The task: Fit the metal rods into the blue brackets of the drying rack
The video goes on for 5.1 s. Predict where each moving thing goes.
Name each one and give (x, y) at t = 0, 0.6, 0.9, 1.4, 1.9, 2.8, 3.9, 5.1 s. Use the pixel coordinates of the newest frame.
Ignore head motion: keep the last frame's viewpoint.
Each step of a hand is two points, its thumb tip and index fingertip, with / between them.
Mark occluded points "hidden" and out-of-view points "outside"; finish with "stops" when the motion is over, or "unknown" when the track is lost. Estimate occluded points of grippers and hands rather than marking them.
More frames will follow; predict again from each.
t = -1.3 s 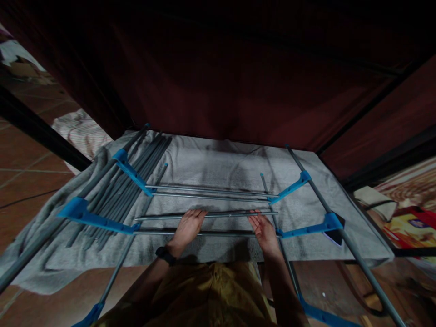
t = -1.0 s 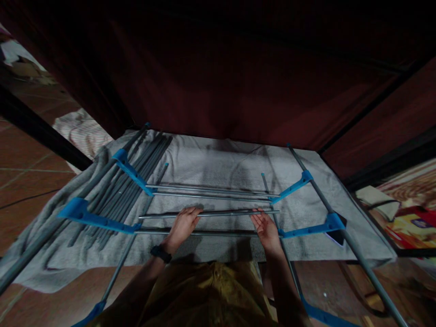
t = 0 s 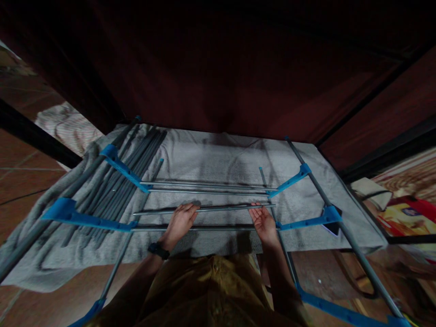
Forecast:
left hand: (196, 213)/(200, 210) (196, 213)/(200, 210) (196, 213)/(200, 210) (196, 213)/(200, 210) (196, 213)/(200, 210) (191, 211)/(195, 208) (196, 214)/(203, 212) (163, 207)/(165, 203)

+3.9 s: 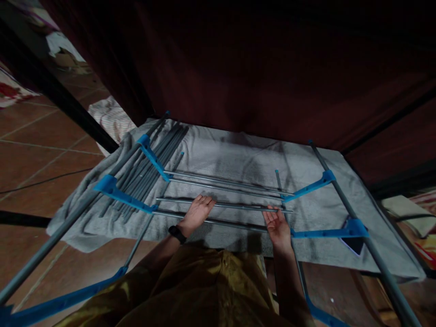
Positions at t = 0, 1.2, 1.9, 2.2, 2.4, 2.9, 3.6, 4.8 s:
left hand: (210, 207)/(216, 206) (181, 196)/(182, 193) (175, 194)/(176, 189) (177, 194)/(178, 190) (177, 195)/(178, 190) (181, 198)/(184, 193) (208, 203)/(212, 202) (210, 207)/(211, 208)

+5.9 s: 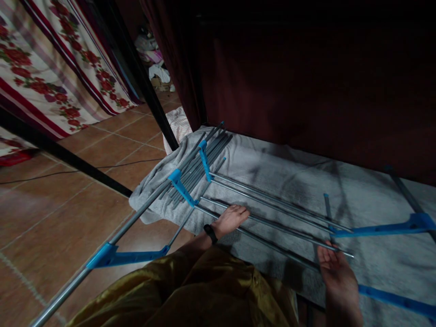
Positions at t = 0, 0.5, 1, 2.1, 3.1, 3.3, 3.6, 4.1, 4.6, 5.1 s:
silver metal rod: (255, 217) (256, 219) (254, 217) (264, 215) (265, 216) (265, 216) (264, 216) (262, 215) stops
left hand: (246, 219)/(246, 219) (247, 221)/(247, 219) (249, 220)/(246, 219) (247, 214)/(245, 213) stops

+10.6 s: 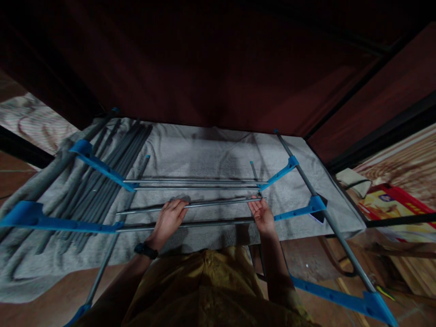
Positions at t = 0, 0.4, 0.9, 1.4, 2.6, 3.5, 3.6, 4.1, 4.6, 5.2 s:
left hand: (187, 208)/(189, 206) (189, 210)/(190, 209) (187, 211)/(191, 207) (187, 213)/(190, 214) (187, 213)/(191, 213) (161, 210)/(166, 208) (154, 209)/(159, 207) (141, 202)/(120, 193) (149, 203)/(146, 201) (178, 202)/(171, 204)
right hand: (262, 198)/(260, 199) (263, 199)/(261, 200) (265, 199)/(263, 201) (266, 201)/(266, 201) (267, 202)/(268, 201) (265, 201)/(266, 203) (265, 202)/(265, 202) (261, 199)/(263, 200) (257, 195)/(259, 195) (251, 196)/(253, 198)

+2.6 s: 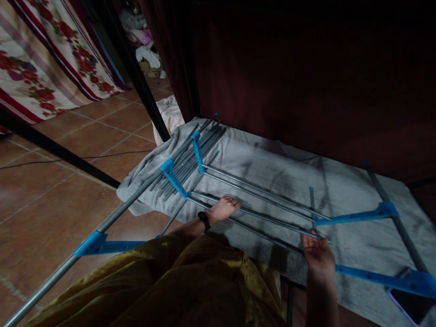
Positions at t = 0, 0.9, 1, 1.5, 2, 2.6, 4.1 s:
silver metal rod: (245, 211) (247, 205) (246, 203) (250, 202) (254, 200) (251, 200) (289, 119)
left hand: (234, 207)/(237, 209) (217, 194)/(220, 195) (213, 192)/(216, 191) (207, 182)/(197, 170) (212, 186)/(211, 183) (232, 194)/(227, 194) (261, 181)/(264, 165)
right hand: (321, 238)/(323, 237) (319, 236)/(320, 238) (319, 237)/(319, 237) (315, 230)/(317, 232) (313, 223)/(316, 224) (306, 221)/(307, 224) (278, 221)/(278, 218)

